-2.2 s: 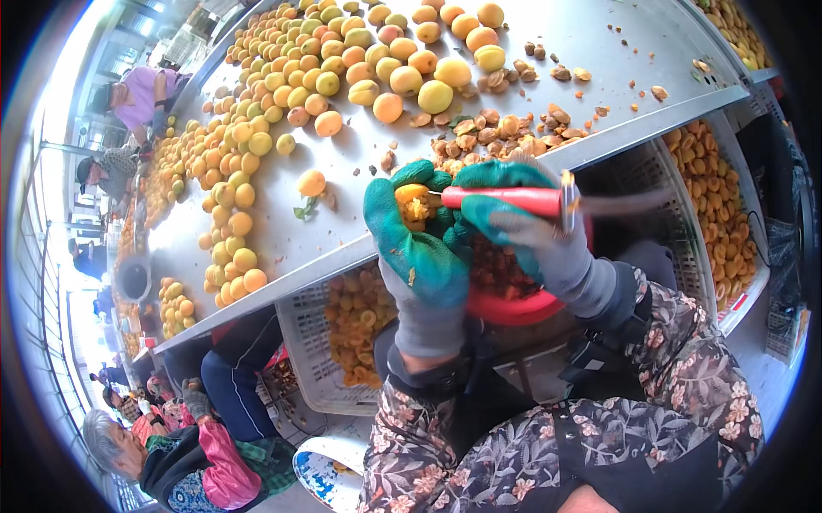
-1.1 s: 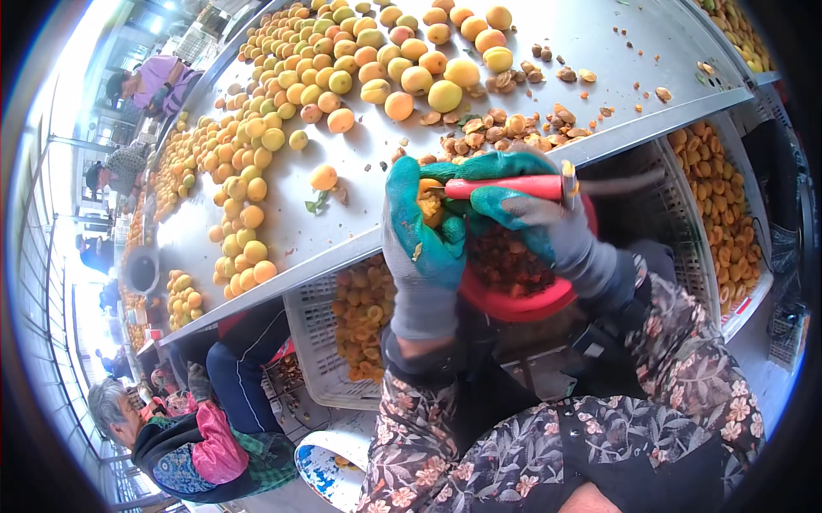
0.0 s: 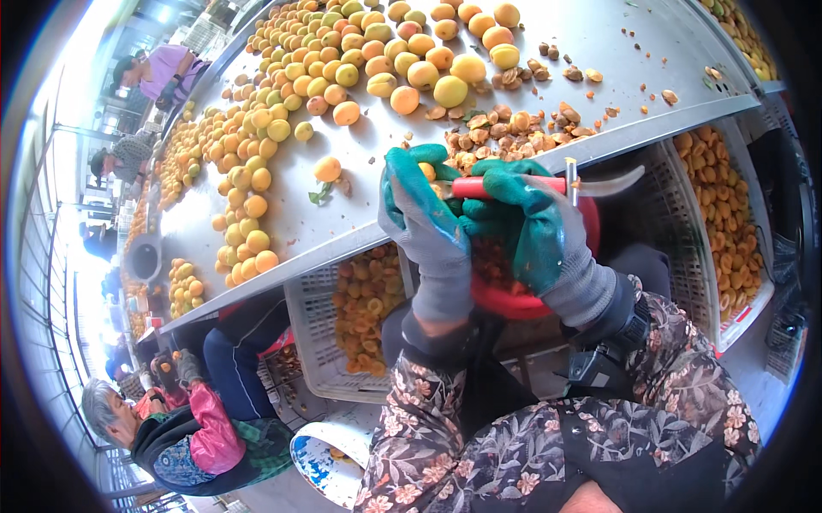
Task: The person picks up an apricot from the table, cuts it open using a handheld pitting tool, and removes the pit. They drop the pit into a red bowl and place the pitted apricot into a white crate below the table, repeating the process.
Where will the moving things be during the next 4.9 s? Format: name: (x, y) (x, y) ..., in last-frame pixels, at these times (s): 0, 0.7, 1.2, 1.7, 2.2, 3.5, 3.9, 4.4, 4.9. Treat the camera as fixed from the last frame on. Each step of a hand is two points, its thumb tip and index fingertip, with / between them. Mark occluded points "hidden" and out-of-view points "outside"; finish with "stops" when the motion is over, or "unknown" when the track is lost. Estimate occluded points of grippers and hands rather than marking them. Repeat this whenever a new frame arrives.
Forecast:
red-handled pitting knife: (539, 187) (595, 182) (621, 153) (595, 169) (567, 207) (582, 198) (575, 211) (566, 209) (554, 221)
yellow-orange apricot: (327, 168) (327, 168) (327, 168) (374, 158) (527, 201) (490, 196) (485, 202) (482, 207) (487, 213)
left hand: (409, 168)/(428, 155) (377, 169)/(425, 150) (315, 204)/(291, 180) (384, 176)/(368, 136) (543, 220)/(522, 166) (518, 229)/(506, 162) (508, 225)/(498, 173) (500, 228)/(492, 179) (519, 241)/(503, 178)
right hand: (501, 184)/(484, 170) (550, 197)/(543, 170) (589, 165)/(571, 150) (564, 187)/(545, 157) (553, 228)/(544, 179) (572, 219)/(561, 197) (577, 222)/(565, 197) (571, 214)/(563, 191) (555, 228)/(546, 203)

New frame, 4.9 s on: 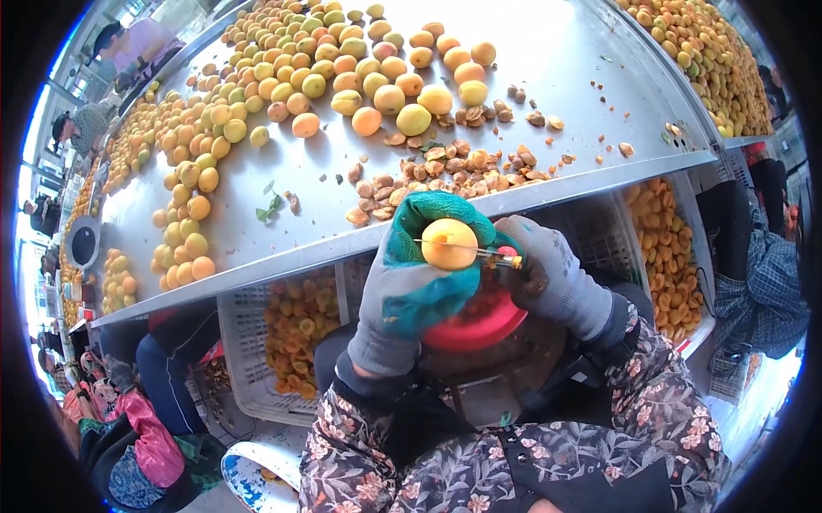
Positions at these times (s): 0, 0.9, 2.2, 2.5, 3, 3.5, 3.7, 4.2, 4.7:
red-handled pitting knife: (503, 256) (509, 254) (495, 254) (541, 247) (505, 275) (517, 220) (523, 194) (453, 229) (591, 204)
yellow-orange apricot: (450, 244) (457, 243) (428, 203) (472, 225) (482, 253) (468, 223) (458, 232) (458, 242) (458, 253)
apricot half: hidden hidden hidden hidden hidden hidden (483, 220) (363, 262) hidden
left hand: (473, 273)/(463, 211) (478, 275)/(465, 201) (395, 207)/(453, 185) (425, 208)/(477, 208) (519, 279)/(488, 212) (462, 225)/(442, 195) (460, 219)/(445, 204) (463, 242)/(491, 227) (482, 277)/(446, 206)
right hand: (503, 263)/(497, 239) (496, 249)/(496, 226) (484, 270)/(486, 241) (500, 264)/(503, 187) (499, 287)/(485, 222) (491, 226)/(481, 210) (510, 198)/(470, 208) (502, 214)/(470, 201) (563, 202)/(524, 167)

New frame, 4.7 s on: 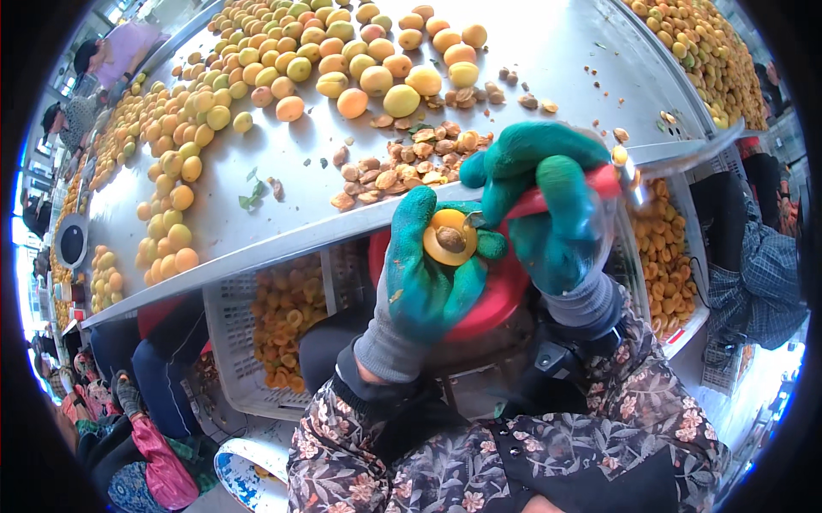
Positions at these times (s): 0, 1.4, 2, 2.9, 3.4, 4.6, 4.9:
red-handled pitting knife: (595, 183) (530, 209) (552, 211) (540, 191) (587, 172) (583, 202) (577, 210)
yellow-orange apricot: (450, 237) (409, 241) hidden hidden (424, 209) (464, 248) (451, 202)
left hand: (475, 263)/(437, 188) (420, 234)/(415, 200) (437, 204)/(425, 188) (448, 197)/(438, 183) (417, 186)/(420, 170) (472, 251)/(496, 229) (423, 189)/(478, 169)
right hand: (564, 181)/(522, 144) (476, 218)/(460, 200) (498, 186)/(477, 193) (498, 182)/(478, 190) (534, 160)/(517, 155) (532, 222)/(513, 190) (530, 204)/(509, 178)

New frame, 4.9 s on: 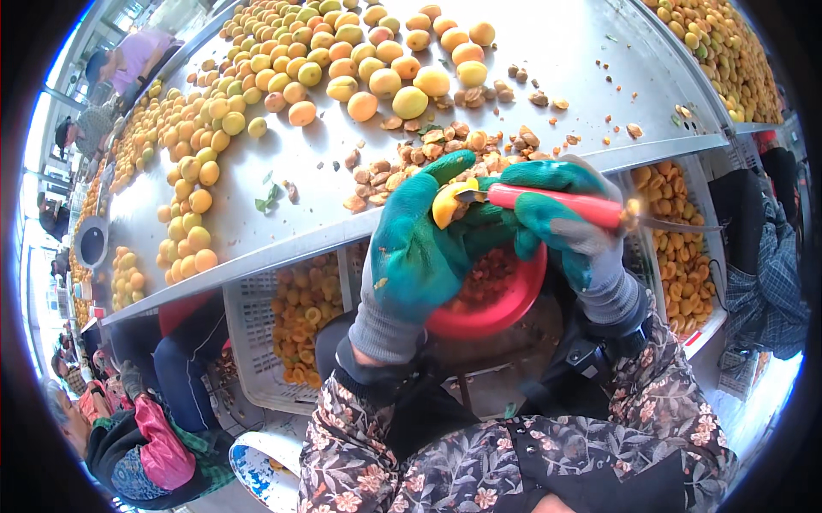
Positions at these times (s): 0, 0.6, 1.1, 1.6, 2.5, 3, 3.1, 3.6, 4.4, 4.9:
red-handled pitting knife: (584, 209) (566, 195) (531, 197) (542, 211) (563, 177) (482, 215) (468, 236) (562, 155) (567, 144) (581, 149)
yellow-orange apricot: (453, 203) (417, 196) (407, 192) (433, 218) (446, 177) (406, 154) (379, 153) (385, 134) hidden hidden
orange apricot: (205, 259) (205, 259) (205, 259) (205, 259) (205, 259) (205, 259) (205, 259) (205, 259) (205, 259) (246, 233)
left hand: (425, 190)/(482, 168) (380, 177)/(418, 145) (369, 174)/(424, 146) (447, 215)/(448, 178) (438, 148)/(454, 123) (366, 131)/(415, 143) (346, 127)/(406, 143) (379, 127)/(374, 97) (277, 201)/(255, 186) (256, 216)/(234, 215)
right hand: (534, 203)/(514, 177) (513, 186)/(494, 177) (483, 185)/(462, 184) (488, 208)/(473, 191) (517, 157)/(499, 158) (445, 216)/(456, 188) (442, 222)/(447, 196) (521, 130)/(500, 133) (549, 125)/(527, 121) (548, 131)/(525, 130)

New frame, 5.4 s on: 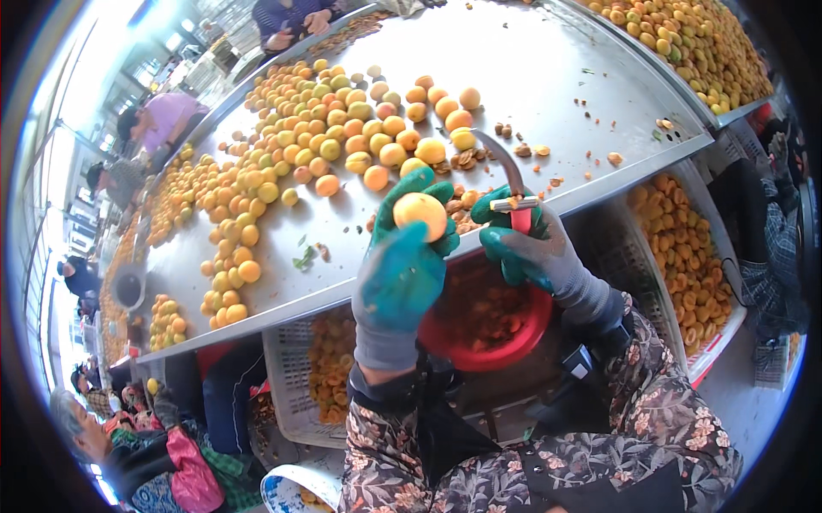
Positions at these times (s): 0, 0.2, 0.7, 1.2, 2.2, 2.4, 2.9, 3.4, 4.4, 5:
red-handled pitting knife: (520, 213) (520, 227) (483, 235) (474, 247) (518, 241) (504, 241) (513, 256) (508, 263) (499, 257) (497, 253)
orange apricot: (420, 215) (441, 212) (430, 227) (427, 240) (429, 223) (446, 228) (421, 235) (422, 249) (440, 238) (427, 229)
left hand: (405, 219)/(419, 179) (443, 228)/(442, 188) (452, 240)/(424, 199) (443, 250)/(417, 216) (417, 241)/(430, 205) (453, 253)/(452, 207) (442, 260)/(432, 210) (450, 271)/(432, 218) (461, 260)/(452, 213) (439, 243)/(425, 200)
right hand: (498, 230)/(487, 213) (496, 242)/(499, 210) (466, 251)/(464, 218) (460, 258)/(463, 242) (491, 262)/(489, 229) (487, 258)/(488, 216) (506, 266)/(504, 248) (506, 269)/(501, 249) (494, 270)/(489, 231) (493, 263)/(490, 236)

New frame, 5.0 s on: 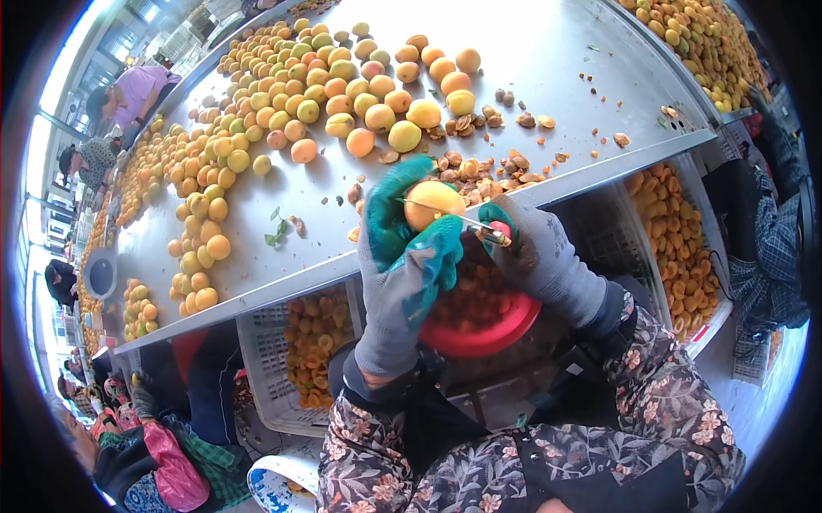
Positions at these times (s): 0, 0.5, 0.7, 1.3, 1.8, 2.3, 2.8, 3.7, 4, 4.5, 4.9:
red-handled pitting knife: (496, 232) (486, 229) (477, 239) (525, 258) (511, 259) (512, 201) (526, 205) (542, 172) (547, 219) (614, 189) (574, 234)
orange apricot: (434, 206) (436, 202) (399, 198) (480, 241) (468, 239) (465, 224) (473, 217) (505, 185) (498, 253) (462, 243) (451, 253)
left hand: (442, 223)/(422, 170) (451, 222)/(427, 167) (364, 209)/(416, 172) (496, 253)/(462, 206) (477, 244)/(440, 200) (463, 224)/(440, 194) (463, 234)/(455, 197) (316, 247)/(371, 251) (422, 312)/(392, 254) (439, 209)/(474, 202) (426, 230)/(465, 220)
right hand: (491, 243)/(489, 213) (476, 239)/(471, 211) (474, 252)/(469, 215) (505, 270)/(484, 201) (478, 271)/(478, 205) (486, 227)/(471, 234) (492, 219)/(488, 194) (542, 168)/(466, 169) (539, 251)/(467, 210) (592, 189)/(562, 153) (534, 264)/(502, 213)

